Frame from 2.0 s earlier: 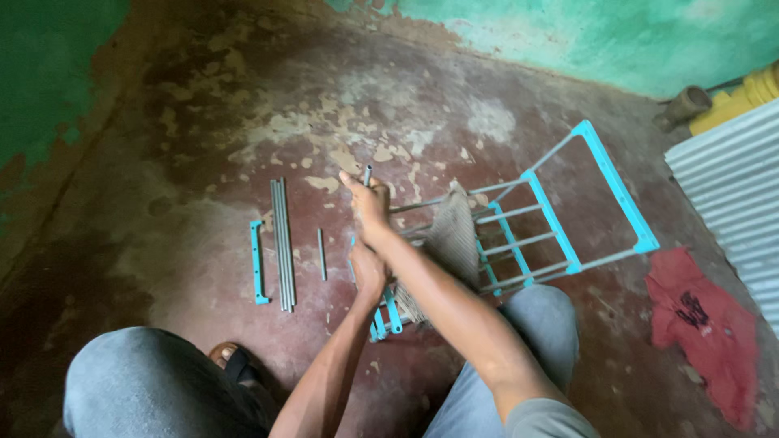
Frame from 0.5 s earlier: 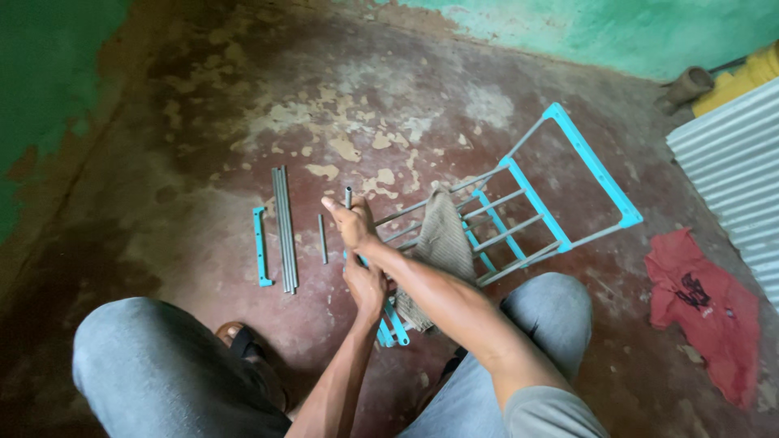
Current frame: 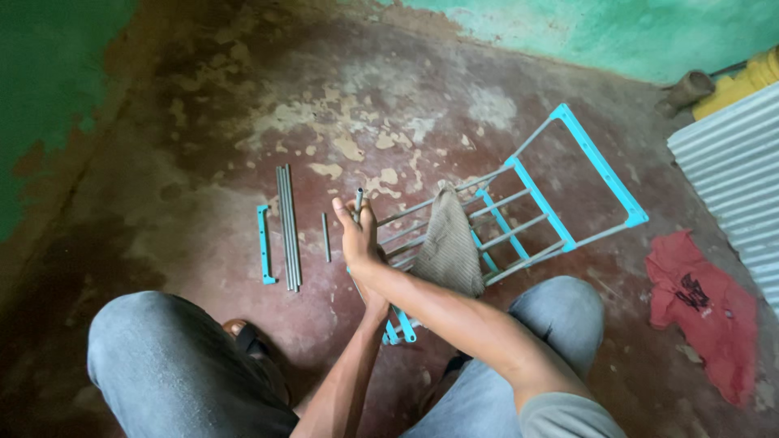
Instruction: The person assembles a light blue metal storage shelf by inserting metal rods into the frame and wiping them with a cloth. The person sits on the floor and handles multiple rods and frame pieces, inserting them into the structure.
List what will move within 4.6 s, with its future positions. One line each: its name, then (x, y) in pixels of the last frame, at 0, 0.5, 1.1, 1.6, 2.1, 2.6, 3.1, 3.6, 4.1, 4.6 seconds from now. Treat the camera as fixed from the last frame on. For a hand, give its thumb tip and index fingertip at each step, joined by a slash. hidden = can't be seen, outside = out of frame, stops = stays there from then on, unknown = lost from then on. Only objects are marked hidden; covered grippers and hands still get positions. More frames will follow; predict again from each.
short gray metal rod: (358, 204) (354, 200) (357, 205) (349, 199) (340, 220) (348, 196) (359, 228) (373, 208) (355, 194) (357, 194)
left hand: (377, 253)/(369, 246) (377, 252)/(373, 248) (380, 256)/(371, 257) (380, 252)/(369, 248) (383, 257)/(376, 252) (371, 243)/(351, 226) (342, 234)/(355, 210) (367, 226)/(368, 226) (360, 214)/(373, 224) (351, 213)/(364, 234)
right hand: (340, 202)/(348, 215) (333, 210)/(356, 226) (338, 195)/(354, 227) (328, 198)/(342, 217) (314, 223)/(351, 231) (342, 181)/(340, 206) (362, 241)/(376, 245) (452, 175)/(459, 179) (438, 206)/(444, 201) (455, 168)/(433, 162)

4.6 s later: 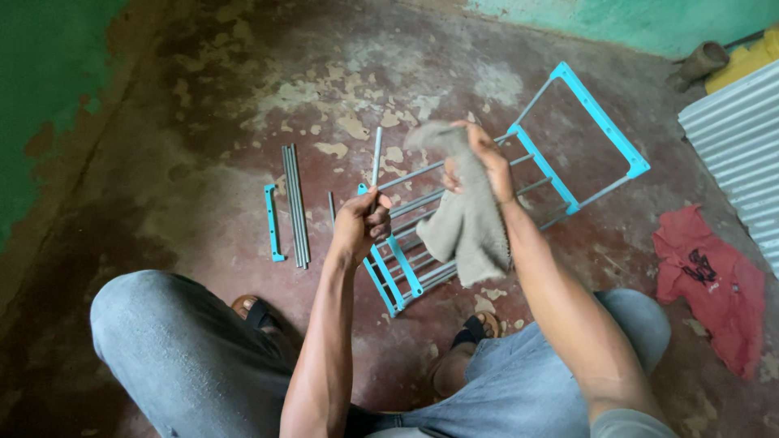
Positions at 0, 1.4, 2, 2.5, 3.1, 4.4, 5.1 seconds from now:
short gray metal rod: (376, 167) (415, 190) (409, 202) (402, 203) (376, 214) (345, 188) (356, 182)
gray-beige knit cloth: (467, 209) (465, 201) (455, 224) (463, 224) (435, 225) (405, 240) (412, 246)
left hand: (369, 186)/(382, 206) (411, 207)/(395, 220) (401, 210)/(397, 206) (397, 211)/(390, 210) (372, 211)/(364, 229) (337, 182)/(348, 177) (350, 174)/(357, 170)
right hand: (478, 139)/(455, 132) (448, 163)/(431, 165) (430, 187)/(422, 184) (423, 191)/(413, 189) (402, 205)/(396, 198) (379, 211)/(372, 221) (386, 209)/(384, 205)

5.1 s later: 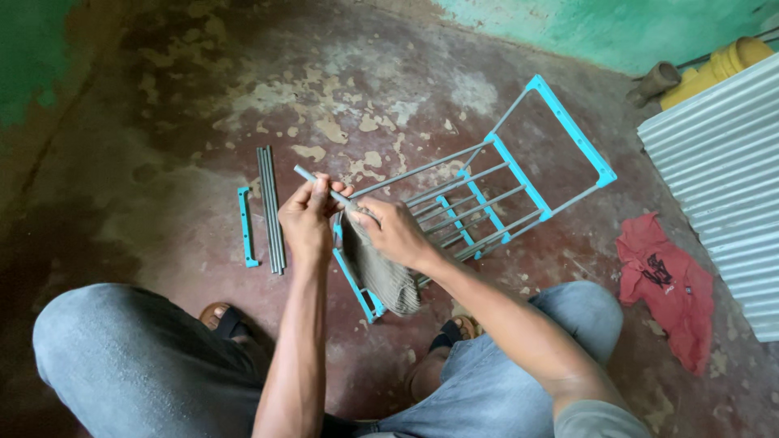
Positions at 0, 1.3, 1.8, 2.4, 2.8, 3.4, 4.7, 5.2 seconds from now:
short gray metal rod: (329, 191) (327, 195) (325, 192) (322, 193) (325, 190) (327, 180) (306, 174) (357, 168)
gray-beige knit cloth: (382, 268) (381, 274) (375, 269) (373, 267) (379, 268) (378, 262) (394, 257) (432, 220)
left hand: (322, 183)/(329, 179) (332, 191)/(336, 191) (328, 191)/(335, 193) (329, 191)/(333, 192) (332, 197)/(338, 190) (337, 196)/(342, 190) (314, 189)/(324, 182) (351, 194)/(346, 197)
right hand: (359, 218)/(357, 214) (356, 220)/(363, 221) (349, 221)/(346, 223) (350, 219)/(344, 229) (356, 220)/(357, 229) (354, 216)/(358, 227) (389, 215)/(385, 210) (435, 162)/(438, 149)

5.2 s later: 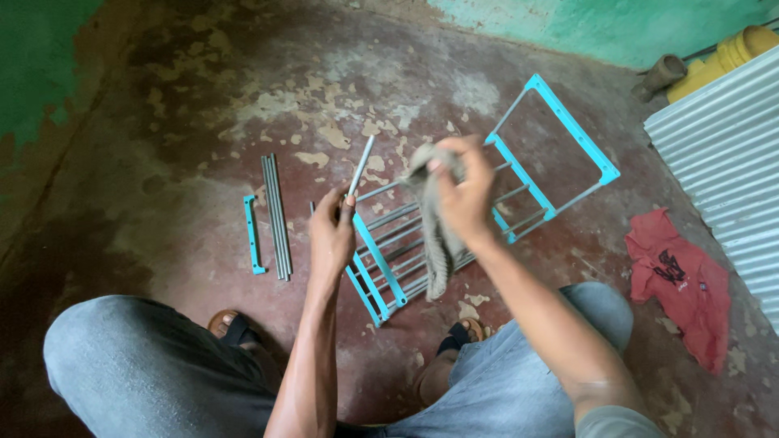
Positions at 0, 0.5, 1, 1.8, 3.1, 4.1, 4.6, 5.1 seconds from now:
short gray metal rod: (359, 172) (372, 215) (369, 220) hidden (365, 208) (360, 210) (350, 199) (347, 201)
gray-beige knit cloth: (435, 221) (413, 249) (411, 258) (409, 251) (395, 268) (392, 269) (387, 266) (387, 265)
left hand: (354, 198)/(349, 201) (373, 215)/(374, 212) (374, 222)/(366, 212) (377, 233)/(376, 234) (372, 203)/(382, 206) (337, 196)/(344, 190) (334, 199)/(337, 189) (354, 207)/(353, 192)
right hand: (435, 164)/(438, 150) (393, 204)/(374, 193) (387, 214)/(373, 203) (395, 214)/(407, 215) (377, 243)/(369, 221) (377, 244)/(390, 245) (379, 226)/(386, 230) (380, 232)/(392, 240)

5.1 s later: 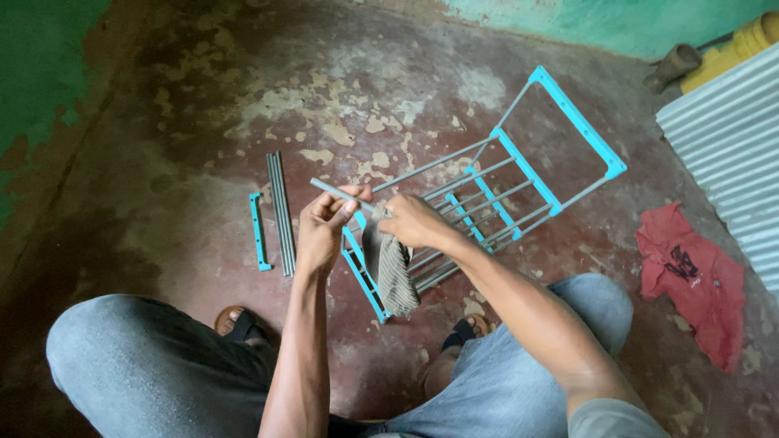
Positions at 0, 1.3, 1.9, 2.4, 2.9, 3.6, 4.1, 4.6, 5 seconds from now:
short gray metal rod: (348, 197) (350, 188) (379, 202) (378, 199) (380, 193) (376, 188) (374, 197) stops
left hand: (355, 203)/(355, 188) (343, 196)/(359, 188) (369, 202)/(382, 195) (370, 204)/(382, 199) (374, 206)/(381, 208) (371, 205)/(383, 207) (359, 212)/(376, 195) (375, 217)/(377, 190) (371, 208)/(378, 188)
right hand: (383, 229)/(395, 236) (380, 191)/(385, 176) (395, 174)/(382, 173) (391, 181)/(383, 181) (390, 187)/(386, 189) (378, 197)/(375, 195) (381, 186)/(378, 182) (392, 180)/(386, 167) (393, 176)/(390, 165)

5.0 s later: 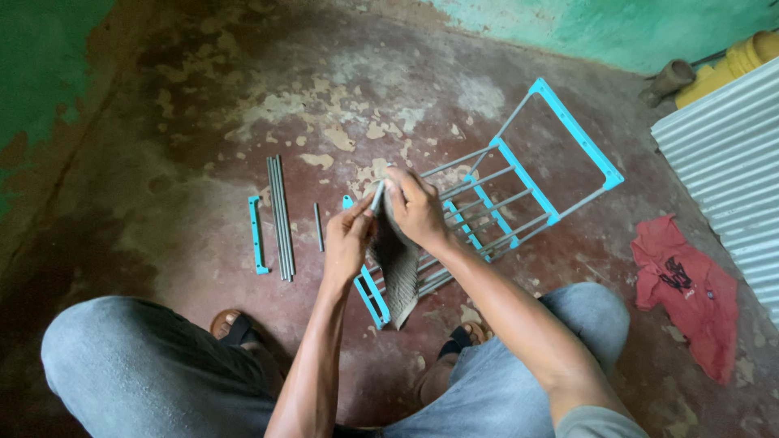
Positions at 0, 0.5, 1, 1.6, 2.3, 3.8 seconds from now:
short gray metal rod: (376, 201) (376, 207) (359, 195) (351, 192) (395, 164) (312, 214)
gray-beige knit cloth: (397, 258) (399, 253) (411, 227) (406, 239) (408, 223) (408, 223)
left hand: (368, 213)/(376, 194) (384, 221)/(376, 194) (352, 203)/(373, 202) (344, 200)/(363, 199) (346, 201)/(346, 191) (316, 220)/(315, 228)
right hand: (392, 182)/(389, 171) (399, 177)/(392, 167) (428, 155)/(429, 146) (401, 204)/(396, 172) (420, 157)/(423, 154) (371, 217)/(371, 209)

